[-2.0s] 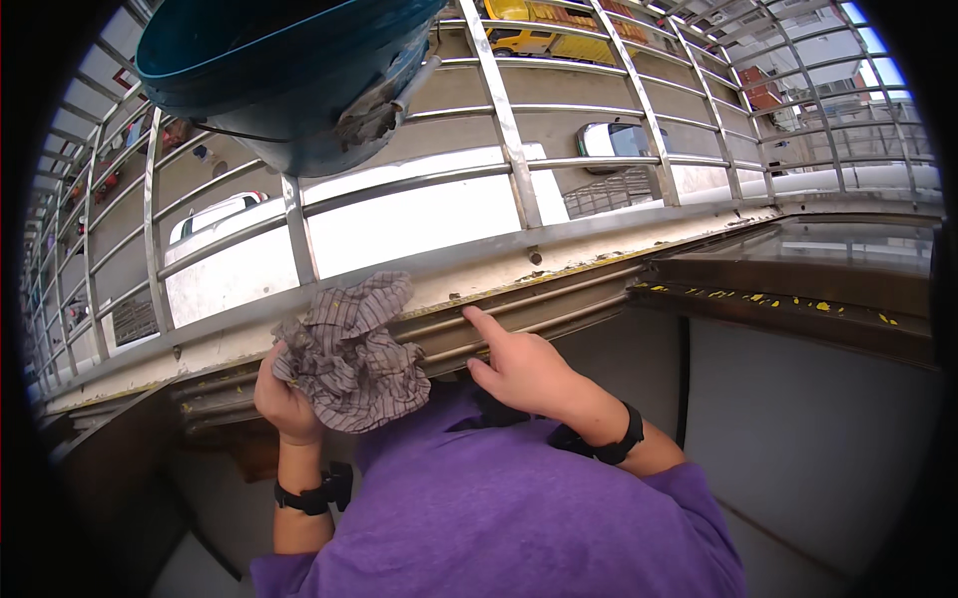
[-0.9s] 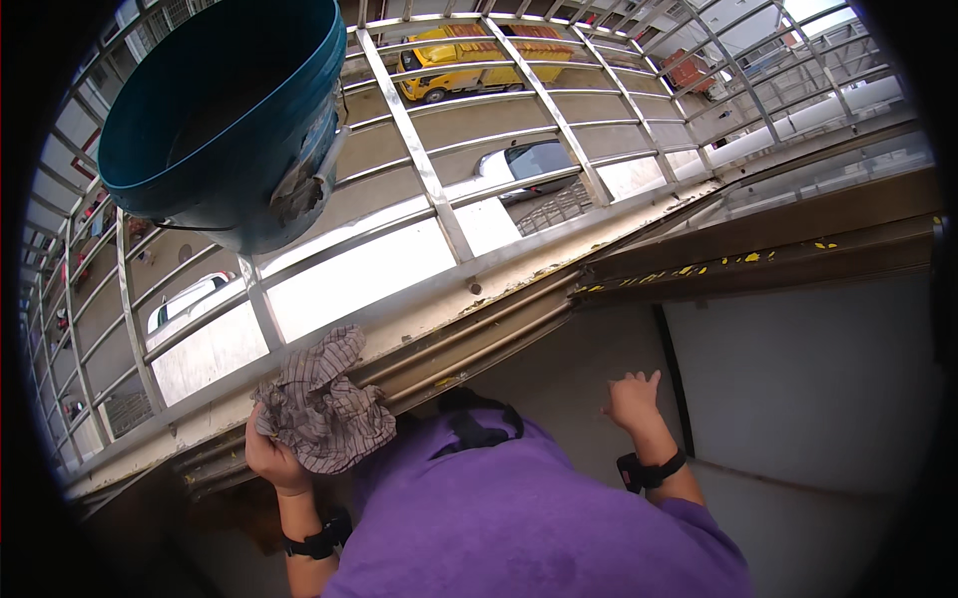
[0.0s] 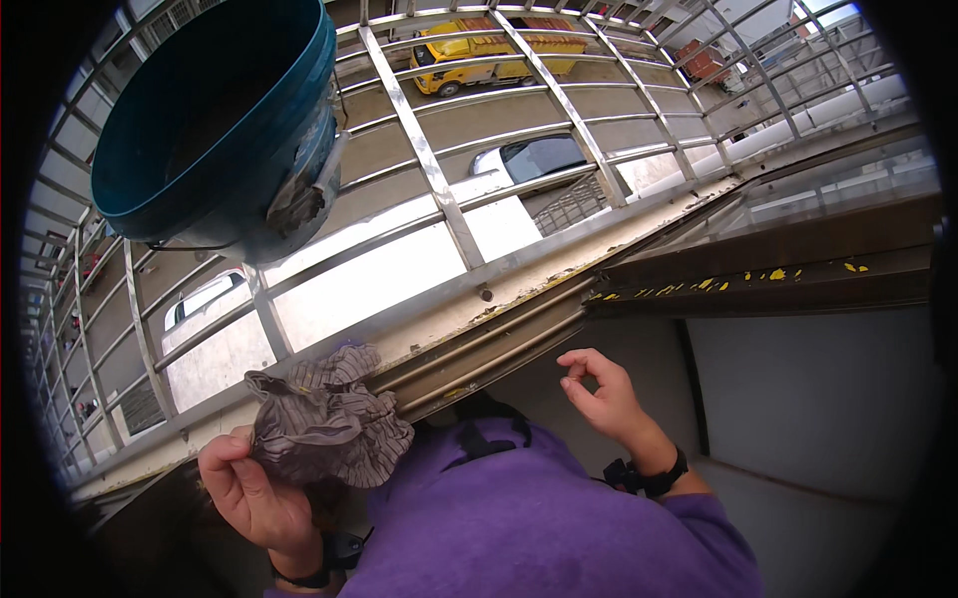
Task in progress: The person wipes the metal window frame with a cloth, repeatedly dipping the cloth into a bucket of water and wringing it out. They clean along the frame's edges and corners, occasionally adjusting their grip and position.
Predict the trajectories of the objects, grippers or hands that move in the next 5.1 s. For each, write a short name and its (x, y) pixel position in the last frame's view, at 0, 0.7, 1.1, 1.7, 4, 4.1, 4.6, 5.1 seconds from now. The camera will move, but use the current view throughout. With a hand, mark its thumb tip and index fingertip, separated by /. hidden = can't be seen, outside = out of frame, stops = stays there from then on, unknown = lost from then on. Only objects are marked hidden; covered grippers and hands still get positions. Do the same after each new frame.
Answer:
gray checked cloth: (329, 420) (460, 390) (471, 355) (466, 285) hidden hidden (205, 140) (185, 188)
left hand: (237, 455)/(242, 442) (368, 394)/(373, 356) (335, 392)/(330, 382) (319, 437)/(301, 421) unknown
right hand: (562, 385)/(558, 364) (556, 442)/(541, 421) (587, 371)/(587, 338) (607, 263)/(610, 229) unknown

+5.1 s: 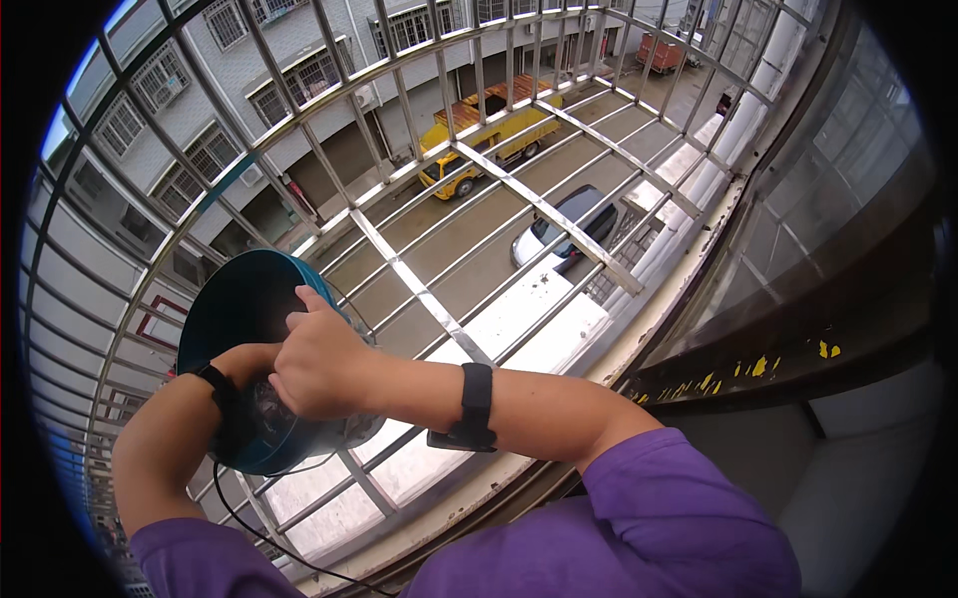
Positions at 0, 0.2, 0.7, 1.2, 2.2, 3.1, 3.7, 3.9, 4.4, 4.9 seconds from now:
gray checked cloth: (266, 407) (265, 380) (266, 318) (243, 325) (197, 342) (255, 334) hidden hidden hidden (226, 383)
left hand: (313, 389)/(316, 390) (312, 388)/(320, 386) (249, 323)/(253, 313) (261, 354)/(260, 347) (174, 334)/(182, 316) (163, 327)/(193, 306) (177, 353)/(199, 336) (185, 364)/(207, 351) (175, 376)/(197, 360) (130, 402)/(129, 329)
right hand: (280, 378)/(306, 378) (274, 385)/(298, 386) (284, 377)/(294, 379) (271, 393)/(270, 374) (219, 318)/(232, 297) (174, 314)/(177, 298) (238, 354)/(236, 361) (244, 358)/(243, 375) (207, 381)/(211, 379) (159, 248)/(183, 248)

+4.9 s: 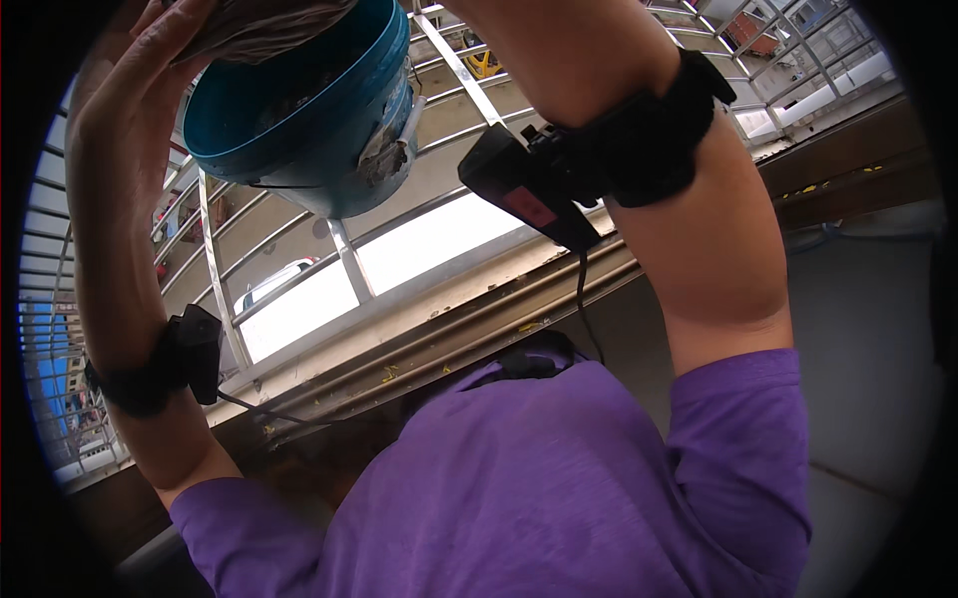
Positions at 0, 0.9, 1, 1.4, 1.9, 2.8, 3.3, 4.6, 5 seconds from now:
gray checked cloth: (269, 24) (649, 356) (652, 352) (657, 337) (645, 330) (614, 335) (605, 338) (595, 323) (578, 325)
left hand: (144, 58)/(171, 18) (479, 343)/(494, 335) (493, 338)/(512, 326) (501, 330)/(502, 324) (379, 470)/(376, 466) (375, 455)/(369, 440) (343, 404)/(327, 402) (346, 408)/(346, 415) (354, 482)/(346, 479)
right hand: outside (655, 325)/(650, 318) (658, 323)/(654, 317) (658, 310)/(655, 303) (648, 303)/(644, 296) (616, 304)/(610, 299) (609, 306)/(603, 300) (588, 299)/(580, 291) (579, 295)/(570, 289)

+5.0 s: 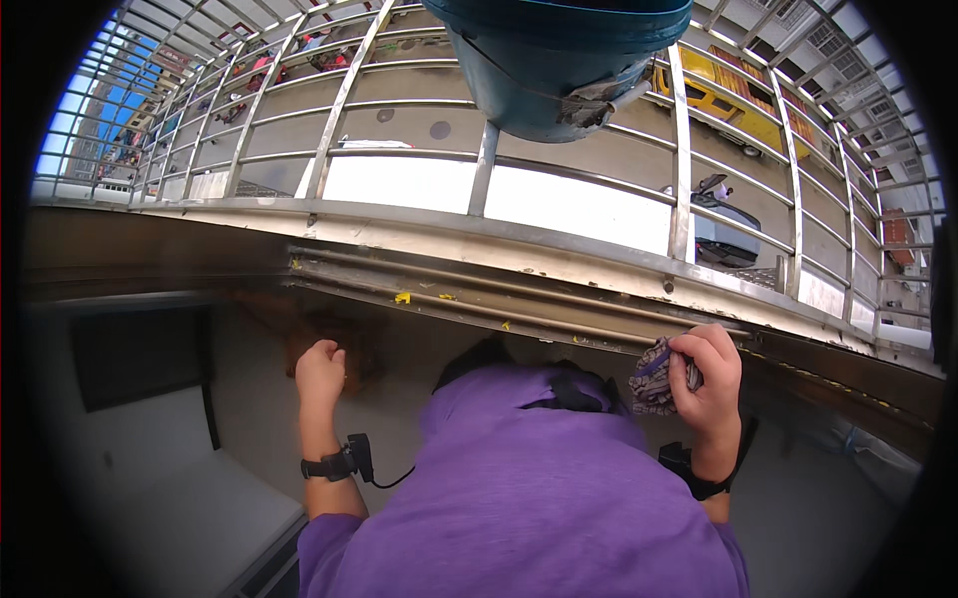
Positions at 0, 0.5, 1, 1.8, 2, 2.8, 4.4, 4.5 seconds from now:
gray checked cloth: (657, 378) (641, 387) (629, 379) (621, 354) (621, 355) (617, 371) hidden hidden
left hand: (339, 352)/(334, 344) (394, 300)/(394, 294) (348, 371)/(339, 356) (361, 278)/(354, 263) (381, 259)/(362, 255) (365, 254)/(354, 259) (314, 297)/(302, 262) (315, 295)/(301, 261)
right hand: (676, 356)/(676, 345) (653, 362)/(653, 353) (637, 355)/(635, 344) (644, 315)/(643, 305) (641, 315)/(642, 307) (624, 320)/(628, 310) (643, 315)/(642, 307) (642, 315)/(641, 306)

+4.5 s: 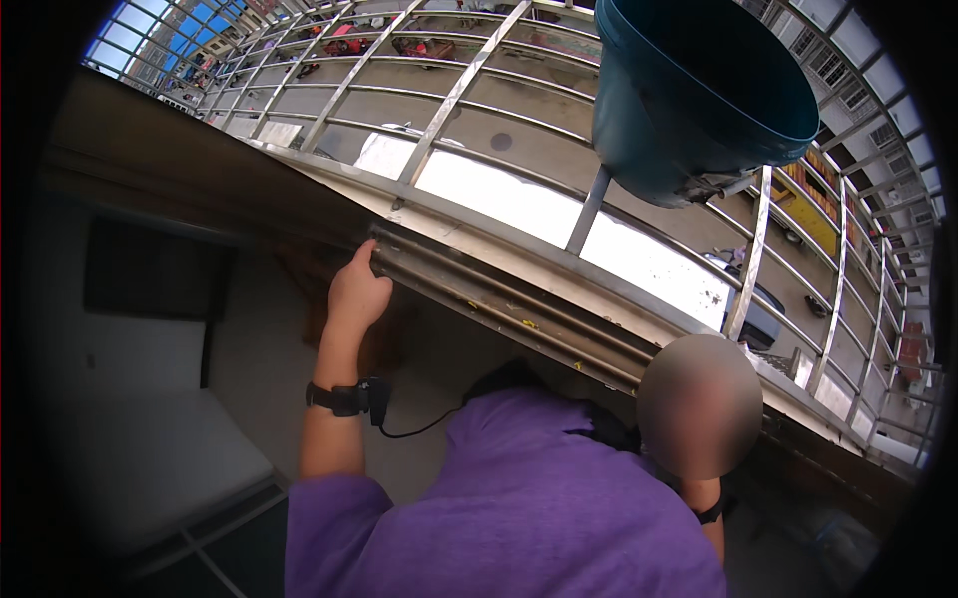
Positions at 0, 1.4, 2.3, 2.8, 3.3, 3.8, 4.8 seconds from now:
left hand: (377, 282)/(370, 243) (386, 327)/(390, 331) (369, 278)/(361, 244) (395, 262)/(387, 265) (384, 261)/(382, 268) (373, 355)/(374, 358) (381, 284)/(377, 264)
right hand: (691, 383)/(693, 376) (680, 386)/(688, 364) (671, 391)/(682, 366) (675, 386)/(682, 376) (667, 387)/(673, 377) (661, 387)/(669, 377) (681, 388)/(682, 380)

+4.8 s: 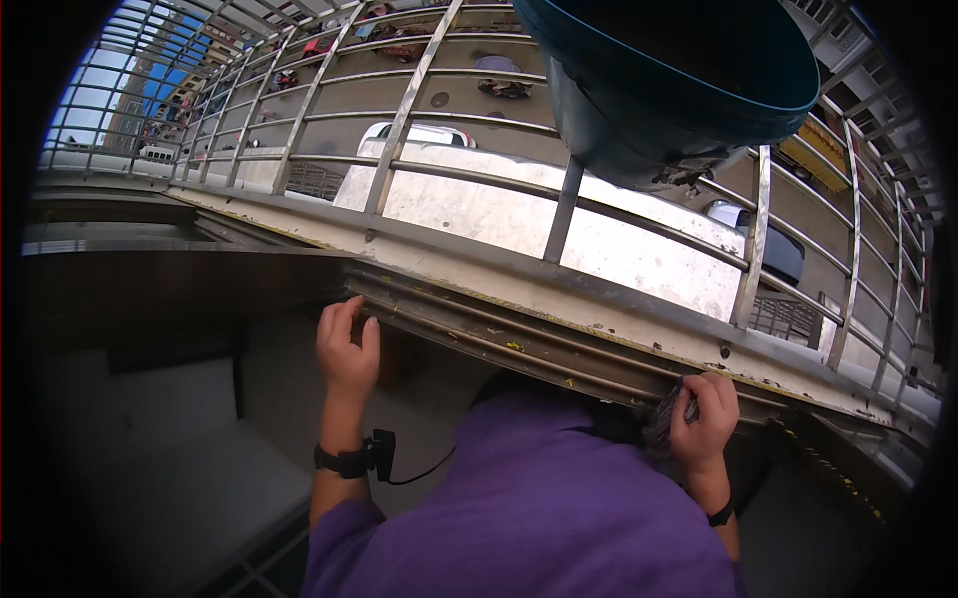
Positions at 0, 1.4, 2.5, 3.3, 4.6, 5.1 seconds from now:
gray checked cloth: (665, 422) hidden (704, 470) (690, 445) (680, 390) (681, 368)
left hand: (368, 319)/(360, 300) (355, 285)/(366, 295) (429, 330)/(440, 333) (659, 404)/(687, 365) (732, 431)/(747, 423) (739, 400)/(746, 393)
right hand: (688, 390)/(688, 383) (675, 391)/(681, 379) (730, 474)/(742, 465) (698, 478)/(724, 468) unknown

